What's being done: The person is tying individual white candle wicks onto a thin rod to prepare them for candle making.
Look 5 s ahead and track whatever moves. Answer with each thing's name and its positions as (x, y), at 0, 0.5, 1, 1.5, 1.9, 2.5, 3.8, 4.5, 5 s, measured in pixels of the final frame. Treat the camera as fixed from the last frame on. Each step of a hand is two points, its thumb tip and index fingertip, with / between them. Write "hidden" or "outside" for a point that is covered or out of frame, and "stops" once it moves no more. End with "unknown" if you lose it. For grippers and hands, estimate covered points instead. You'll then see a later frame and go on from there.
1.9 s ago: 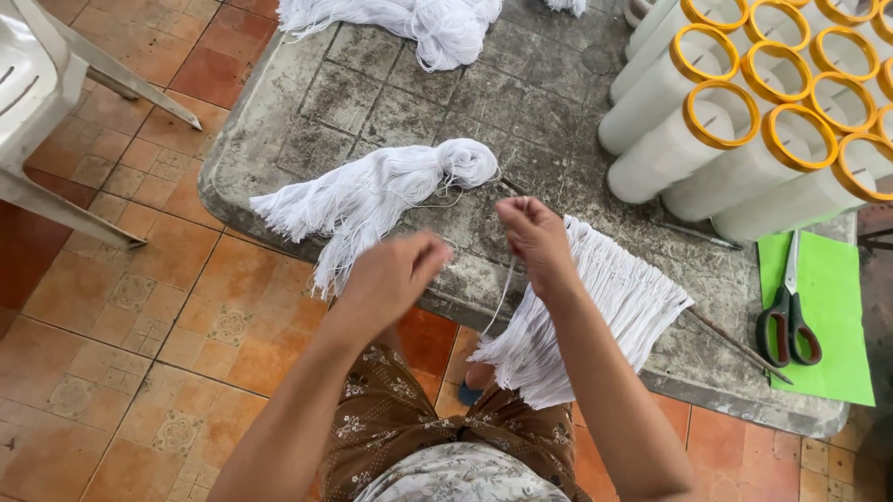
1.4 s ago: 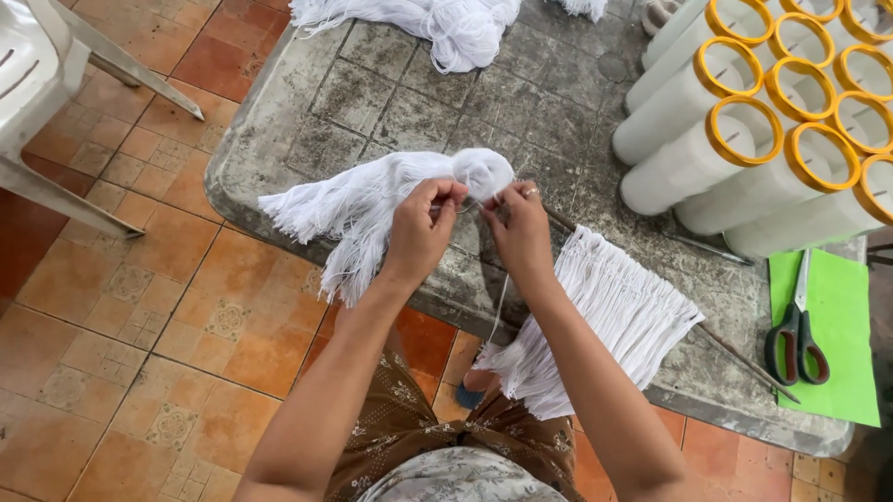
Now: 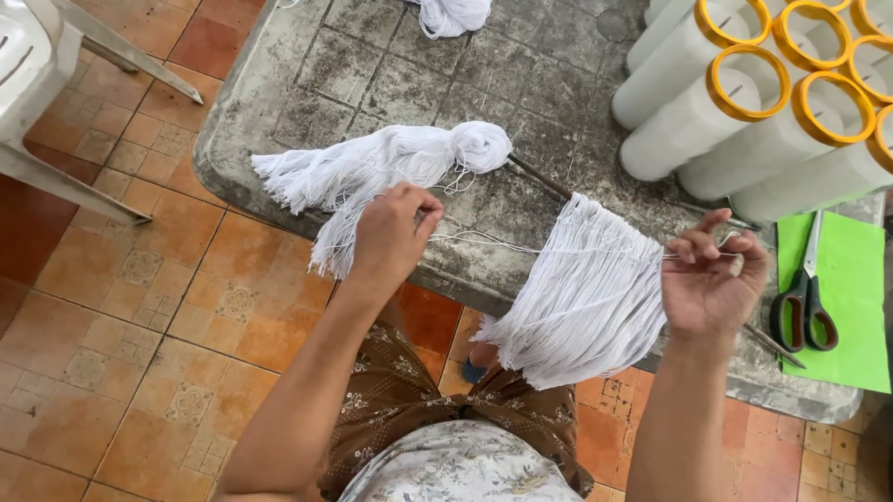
small bunch of white wick strands: (544, 251) (485, 241) (452, 240) (440, 238) (435, 245) (564, 193) (516, 286) (569, 276) (551, 270)
left hand: (438, 219)/(436, 214) (422, 254)/(417, 249) (409, 251)/(400, 251) (416, 267)/(406, 264) (426, 260)/(411, 259) (396, 247)/(425, 252) (518, 293)/(525, 286) (562, 319)/(553, 299) (538, 272)/(553, 263)
right hand: (731, 239)/(740, 254) (552, 208)/(522, 222) (442, 242)/(451, 240) (434, 258)/(434, 230) (429, 259)/(424, 252) (657, 146)/(672, 185) (545, 299)/(549, 289) (545, 268)/(555, 265) (544, 278)/(548, 276)

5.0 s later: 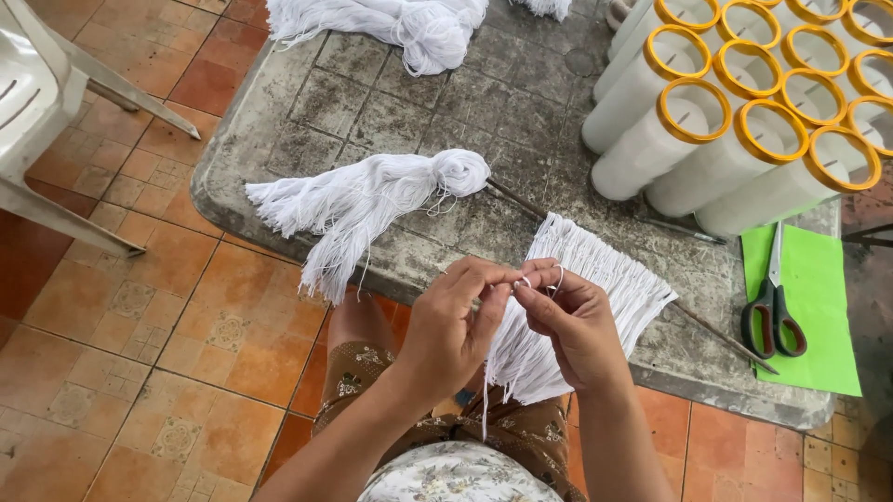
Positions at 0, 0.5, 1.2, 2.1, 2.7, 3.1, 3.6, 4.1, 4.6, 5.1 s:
small bunch of white wick strands: (522, 284) (518, 284) (509, 292) (524, 279) (511, 280) (517, 289) (513, 278) (462, 221) (515, 377) (546, 253)
left hand: (507, 285)/(521, 278) (495, 268)/(502, 280) (477, 264)/(471, 271) (496, 288)/(500, 277) (473, 262)/(484, 252) (511, 308)/(500, 325) (423, 272)/(408, 284) (409, 199)/(421, 197) (420, 218)/(433, 204) (461, 265)/(481, 249)
right hand: (517, 293)/(521, 292) (528, 277)/(523, 293) (537, 281)/(513, 298) (501, 293)/(502, 291) (545, 258)/(493, 240) (559, 251)/(512, 226) (520, 206)/(496, 222) (433, 233)/(447, 233) (561, 491)/(592, 486) (616, 246)/(625, 247)

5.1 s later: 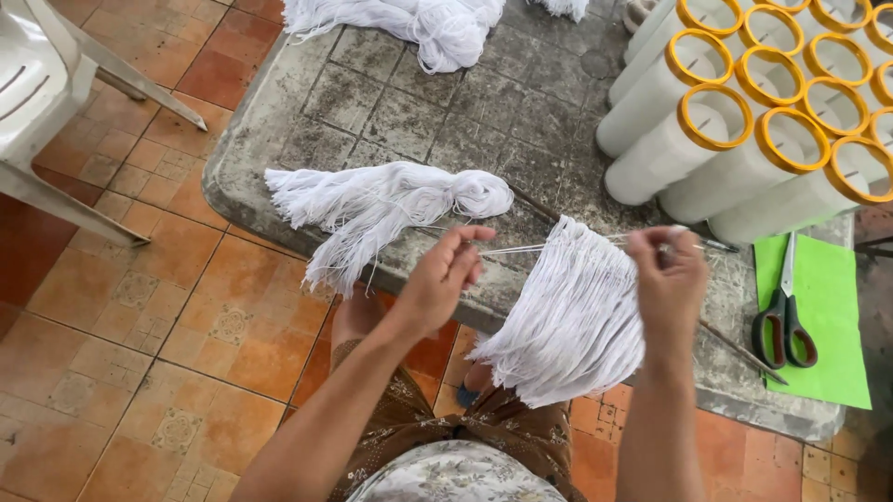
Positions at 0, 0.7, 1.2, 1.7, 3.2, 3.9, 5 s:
small bunch of white wick strands: (558, 244) (495, 264) (492, 262) (482, 265) (501, 264) (509, 301) (526, 279)
left hand: (473, 254)/(494, 239) (468, 269)/(463, 266) (455, 261)/(447, 264) (422, 281)/(415, 282) (464, 264)/(470, 264) (514, 289)/(515, 281) (508, 268)/(518, 279)
right hand: (628, 238)/(637, 240) (481, 275)/(489, 263) (483, 271)/(492, 268) (485, 269)/(493, 267) (477, 283)/(500, 283) (522, 296)/(522, 290) (522, 283)/(523, 286)

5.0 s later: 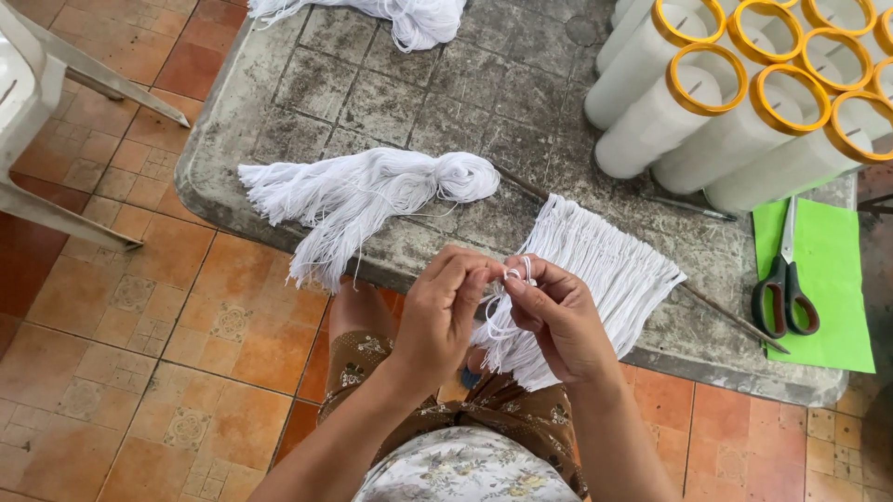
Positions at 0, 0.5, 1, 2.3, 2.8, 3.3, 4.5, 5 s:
left hand: (488, 267)/(501, 277) (500, 274)/(496, 273) (469, 253)/(463, 254) (489, 265)/(486, 274) (508, 270)/(506, 262) (521, 294)/(509, 293) (437, 199)/(446, 198) (423, 179)/(440, 168)
right hand: (508, 278)/(509, 281) (508, 275)/(503, 288) (510, 287)/(503, 292) (490, 277)/(495, 275) (514, 290)/(517, 304) (550, 258)/(510, 239) (468, 196)/(477, 195) (502, 282)/(512, 281)

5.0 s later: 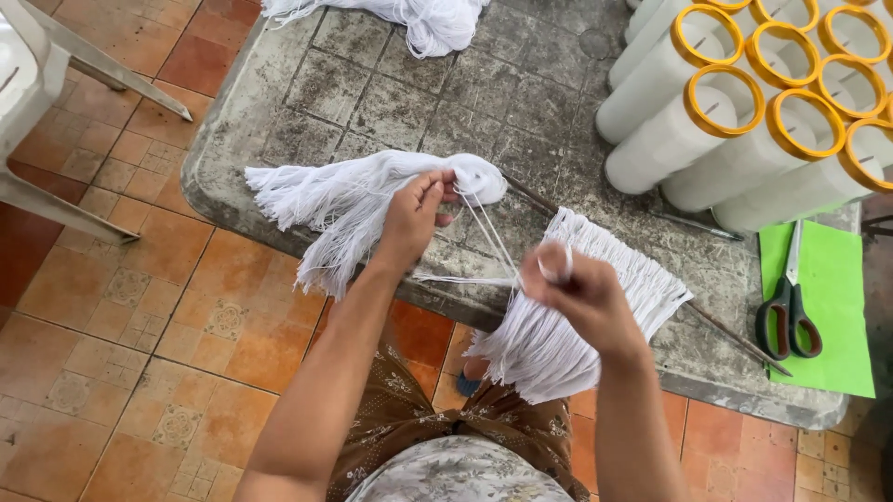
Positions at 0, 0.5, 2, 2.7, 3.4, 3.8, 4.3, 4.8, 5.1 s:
small bunch of white wick strands: (513, 272) (560, 265) (530, 267) (528, 290) (514, 323) (536, 316) (554, 300) (547, 293) (540, 290)
left hand: (437, 184)/(453, 174) (515, 270)/(540, 248) (522, 303)/(543, 268) (475, 290)/(483, 284) (511, 326)/(504, 328) (535, 312)/(534, 321) (527, 328)/(515, 332) (536, 298)/(540, 297) (532, 295)/(531, 299)
right hand: (518, 292)/(528, 292) (564, 266)/(582, 267) (481, 275)/(493, 260) (491, 303)/(533, 321) (510, 326)/(514, 321) (538, 314)/(535, 307) (545, 294)/(542, 288) (542, 298)/(538, 304) (543, 289)/(534, 300)

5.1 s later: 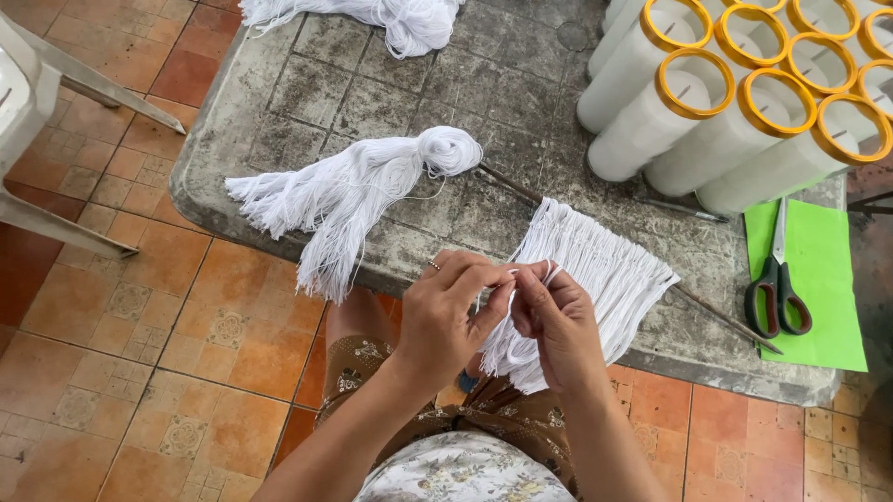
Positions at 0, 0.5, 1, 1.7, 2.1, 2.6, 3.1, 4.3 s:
small bunch of white wick strands: (519, 275) (505, 285) (523, 286) (515, 288) (531, 290) (517, 288) (513, 284) (507, 256)
left hand: (509, 279)/(508, 283) (479, 263)/(477, 269) (494, 283)/(491, 295) (502, 282)/(499, 281) (513, 300)/(501, 307) (518, 292)/(509, 286) (514, 290)/(508, 283) (432, 190)/(438, 133)
right hand: (524, 274)/(516, 286) (521, 281)/(507, 299) (494, 300)/(492, 291) (557, 256)/(492, 233) (585, 255)/(520, 224) (543, 267)/(488, 244) (535, 266)/(481, 242) (518, 174)/(507, 185)

